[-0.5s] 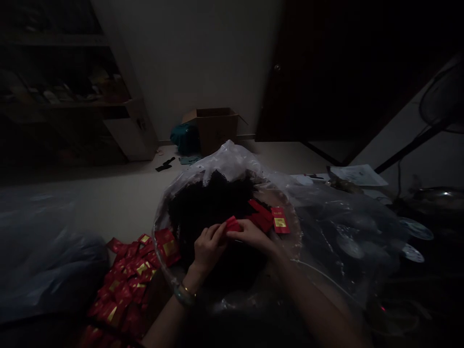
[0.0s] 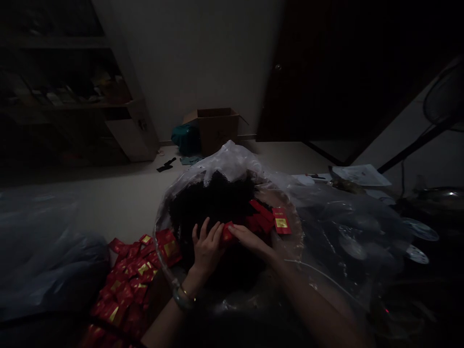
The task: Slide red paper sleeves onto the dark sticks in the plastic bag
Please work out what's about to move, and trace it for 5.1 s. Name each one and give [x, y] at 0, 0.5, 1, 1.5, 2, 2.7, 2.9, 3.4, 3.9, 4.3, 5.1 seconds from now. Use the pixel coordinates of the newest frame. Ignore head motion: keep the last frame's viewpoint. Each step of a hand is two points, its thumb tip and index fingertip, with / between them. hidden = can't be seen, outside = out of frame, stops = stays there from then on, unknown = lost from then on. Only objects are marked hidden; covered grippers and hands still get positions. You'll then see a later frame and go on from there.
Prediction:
red foil pouch: [225, 233] [221, 237] [207, 233] [207, 235] [205, 235] [205, 233] [207, 233] [211, 232] [210, 233] [209, 232] [206, 234]
black corded heat sealer: hidden hidden [239, 237] [241, 221] [247, 223] stops
left hand: [225, 239]/[225, 224] [221, 243]/[222, 227] [208, 237]/[206, 223] [208, 238]/[205, 223] [207, 236]/[204, 223] [208, 236]/[204, 222] [209, 236]/[205, 222] [212, 236]/[211, 221] [212, 238]/[211, 220] [214, 236]/[208, 219] [209, 235]/[203, 217]
right hand: [225, 225]/[223, 233] [220, 232]/[215, 240] [234, 234]/[233, 219] [243, 227]/[239, 209] [224, 251]/[219, 223] [232, 255]/[221, 240] [231, 252]/[222, 243] [225, 225]/[223, 215] [219, 227]/[214, 224] [213, 229]/[204, 217] [226, 258]/[218, 244]

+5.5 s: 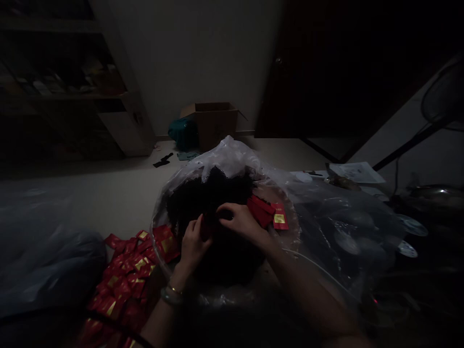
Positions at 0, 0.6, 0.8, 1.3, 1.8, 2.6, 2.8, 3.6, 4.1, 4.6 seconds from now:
red foil pouch: [207, 228] [206, 229] [207, 230] [209, 233] [208, 234] [212, 232] [213, 233] [205, 237] [209, 236] [214, 238]
left hand: [206, 234]/[203, 213] [208, 235]/[204, 215] [208, 239]/[205, 222] [216, 238]/[212, 226] [216, 237]/[211, 232] [218, 236]/[214, 222] [214, 235]/[215, 231] [203, 240]/[202, 239] [204, 238]/[206, 239] [208, 235]/[209, 233]
right hand: [220, 222]/[213, 213] [210, 233]/[211, 229] [214, 224]/[215, 230] [216, 234]/[213, 234] [214, 232]/[213, 221] [222, 224]/[217, 226] [219, 224]/[214, 224] [214, 236]/[215, 236] [213, 235]/[213, 235] [218, 236]/[214, 224]

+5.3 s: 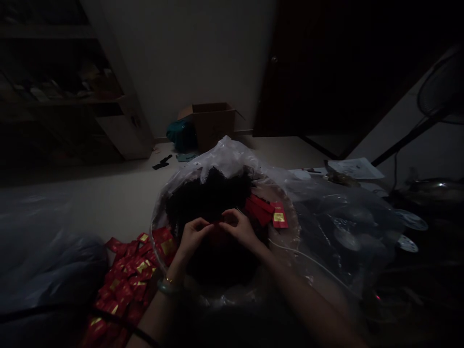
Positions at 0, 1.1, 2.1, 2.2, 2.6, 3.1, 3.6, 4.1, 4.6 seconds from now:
left hand: [213, 226]/[210, 228] [220, 239]/[218, 230] [225, 242]/[222, 233] [227, 246]/[222, 236] [228, 258]/[227, 243] [225, 255]/[224, 242] [218, 243]/[211, 233] [218, 240]/[215, 230] [216, 230]/[217, 229]
right hand: [219, 224]/[219, 218] [217, 235]/[218, 232] [218, 227]/[218, 226] [218, 229]/[217, 226] [226, 256]/[223, 249] [225, 249]/[226, 247] [224, 236]/[218, 228] [222, 236]/[220, 236] [217, 234]/[217, 225]

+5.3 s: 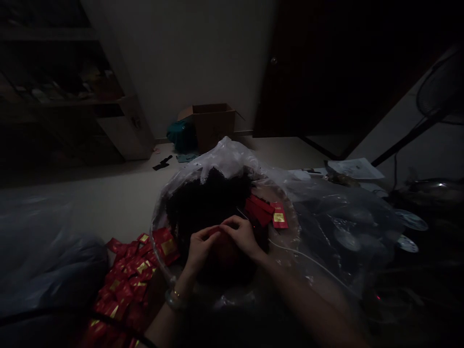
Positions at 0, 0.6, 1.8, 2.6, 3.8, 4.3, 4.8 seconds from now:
black corded heat sealer: [244, 217] [244, 217] [241, 220] [220, 234] [223, 230] [227, 229] [228, 228]
left hand: [220, 232]/[220, 227] [221, 232]/[220, 225] [224, 238]/[223, 233] [232, 245]/[229, 242] [235, 243]/[231, 239] [221, 227]/[220, 227] [223, 228]/[222, 229]
right hand: [220, 226]/[221, 226] [221, 228]/[221, 229] [240, 226]/[241, 210] [224, 240]/[217, 236] [222, 237]/[219, 235] [224, 235]/[221, 231] [225, 233]/[221, 233]

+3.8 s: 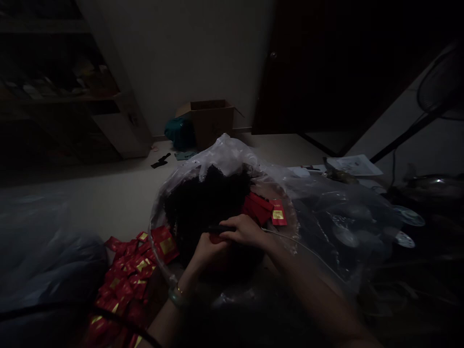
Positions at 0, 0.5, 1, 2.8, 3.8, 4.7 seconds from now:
red foil pouch: hidden hidden hidden [251, 207] [237, 216] [227, 221]
black corded heat sealer: [222, 229] [226, 228] [226, 227] [234, 233] stops
left hand: [234, 241]/[230, 237] [220, 225]/[219, 226] [222, 227]/[221, 227] unknown
right hand: [221, 236]/[218, 233] [223, 234]/[220, 229] [224, 231]/[220, 231] [249, 210]/[253, 202] [249, 211]/[238, 202] [223, 219]/[229, 224]

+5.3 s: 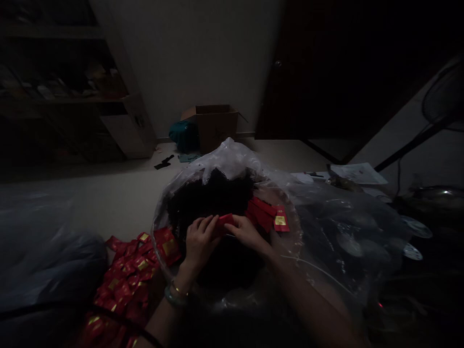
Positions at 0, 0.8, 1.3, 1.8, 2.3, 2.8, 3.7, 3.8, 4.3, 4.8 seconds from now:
red foil pouch: [224, 224] [216, 227] [216, 228] [233, 222] [219, 226] [217, 225] [201, 222] stops
right hand: [222, 225]/[219, 222] [221, 221]/[218, 228] [222, 222]/[218, 227] [223, 223]/[222, 229] [220, 220]/[217, 226] [216, 223]/[213, 221] [215, 241]/[210, 218] [208, 252]/[203, 226] [221, 268]/[210, 245] [226, 255]/[215, 242]

